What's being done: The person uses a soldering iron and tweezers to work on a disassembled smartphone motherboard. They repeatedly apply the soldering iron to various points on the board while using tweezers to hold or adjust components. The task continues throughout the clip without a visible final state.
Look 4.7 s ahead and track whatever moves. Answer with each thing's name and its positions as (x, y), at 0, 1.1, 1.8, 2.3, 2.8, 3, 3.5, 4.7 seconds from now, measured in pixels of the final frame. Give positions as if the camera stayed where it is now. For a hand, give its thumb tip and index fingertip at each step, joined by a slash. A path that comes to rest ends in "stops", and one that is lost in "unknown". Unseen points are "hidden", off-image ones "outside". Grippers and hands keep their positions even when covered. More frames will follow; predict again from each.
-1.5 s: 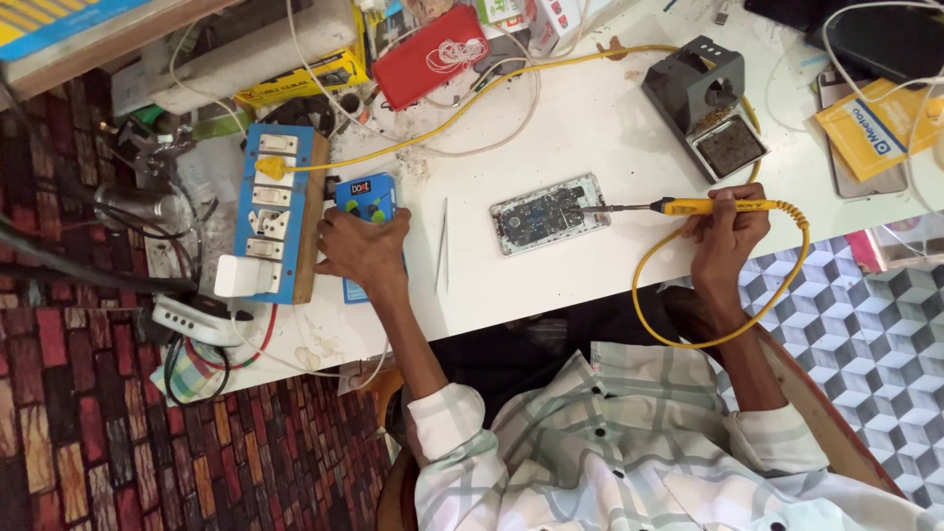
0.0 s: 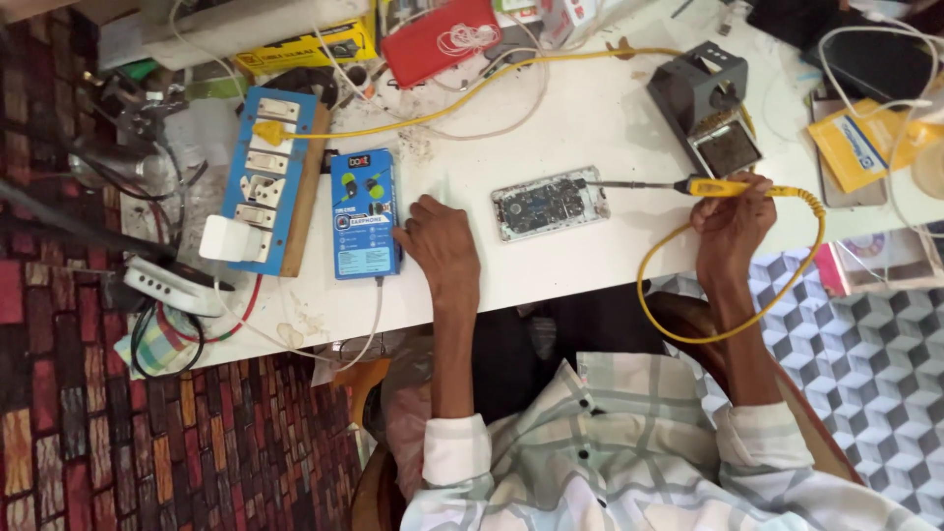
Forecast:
yellow soldering iron: (711, 187) (698, 197) (692, 199) (703, 193) (705, 194) (705, 196) (700, 197) (696, 197)
metal tweezers: hidden (492, 189) (503, 199) stops
left hand: (450, 214)/(437, 210) (496, 185)/(498, 184) (505, 198)/(509, 197) (509, 205)/(516, 200) (507, 205)/(514, 202) (505, 200)/(512, 202) (506, 196)/(513, 189) (513, 202)/(518, 200)
right hand: (772, 181)/(734, 180) (726, 177)/(727, 196) (718, 177)/(723, 193) (736, 174)/(718, 189) (740, 171)/(725, 192) (738, 175)/(723, 194) stops

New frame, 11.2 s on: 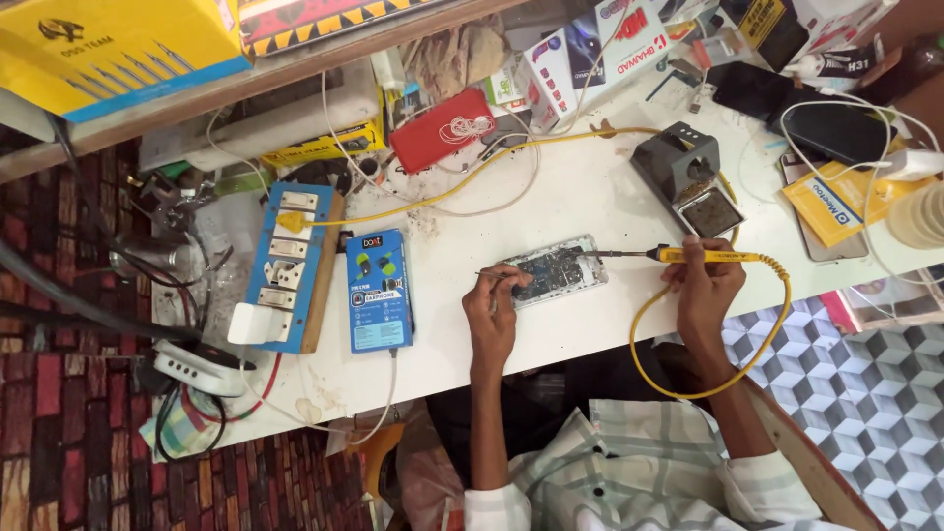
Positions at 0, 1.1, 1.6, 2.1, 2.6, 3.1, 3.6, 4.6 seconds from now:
left hand: (509, 275)/(519, 274) (503, 278)/(513, 274) (503, 275)/(511, 272) (506, 281)/(514, 283) (504, 279)/(513, 274) (501, 280)/(510, 278) (514, 282)/(519, 279) (531, 282)/(533, 285)

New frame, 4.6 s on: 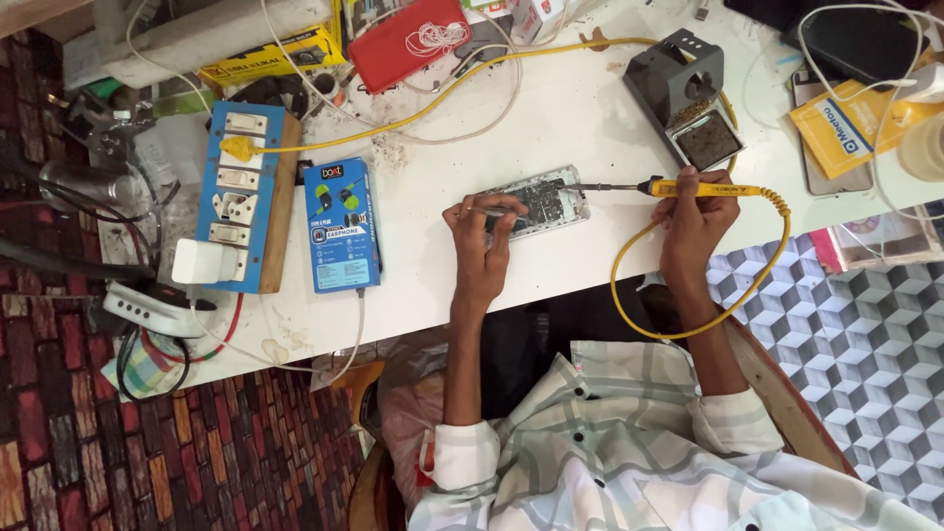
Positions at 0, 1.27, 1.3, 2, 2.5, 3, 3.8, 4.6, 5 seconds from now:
yellow soldering iron: (665, 187) (670, 195) (671, 195) (672, 194) (672, 197) (699, 176) (701, 183) stops
left hand: (512, 210)/(513, 214) (497, 210)/(509, 207) (497, 210)/(509, 207) (497, 211)/(510, 207) (494, 212)/(506, 208) (495, 208)/(507, 202) (502, 198)/(511, 199) (493, 202)/(507, 202) (495, 203)/(507, 205)
right hand: (690, 167)/(687, 188) (702, 172)/(694, 187) (702, 172)/(693, 187) (703, 172)/(694, 189) (700, 177)/(691, 192) (714, 178)/(710, 169) (738, 177)/(706, 179) (724, 178)/(699, 175) (710, 173)/(699, 183)

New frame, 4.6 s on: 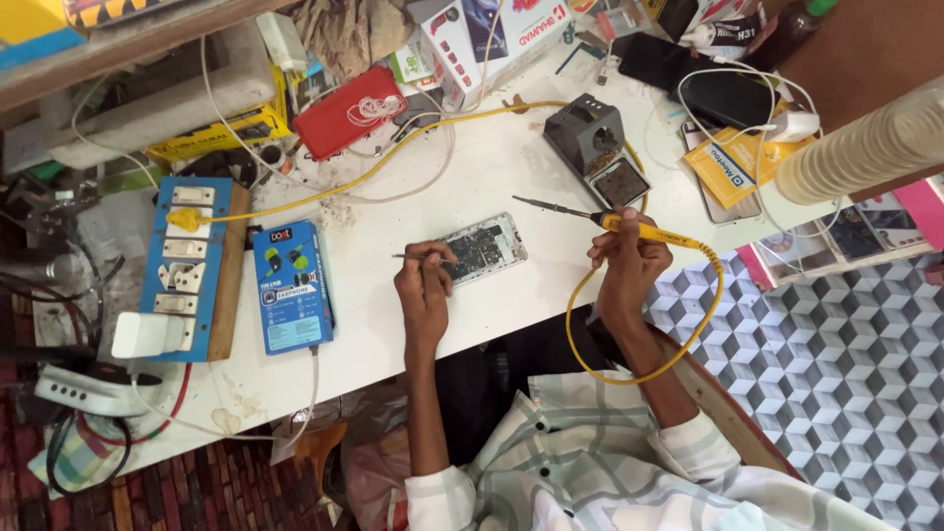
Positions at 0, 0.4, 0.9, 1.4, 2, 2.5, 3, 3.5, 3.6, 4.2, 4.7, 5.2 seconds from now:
yellow soldering iron: (614, 221) (616, 223) (587, 222) (591, 233) (584, 234) (570, 232) stops
right hand: (632, 216)/(612, 215) (619, 213)/(613, 222) (592, 215)/(583, 215) (607, 211)/(594, 227) (600, 213)/(585, 229) (583, 211)/(568, 228) stops

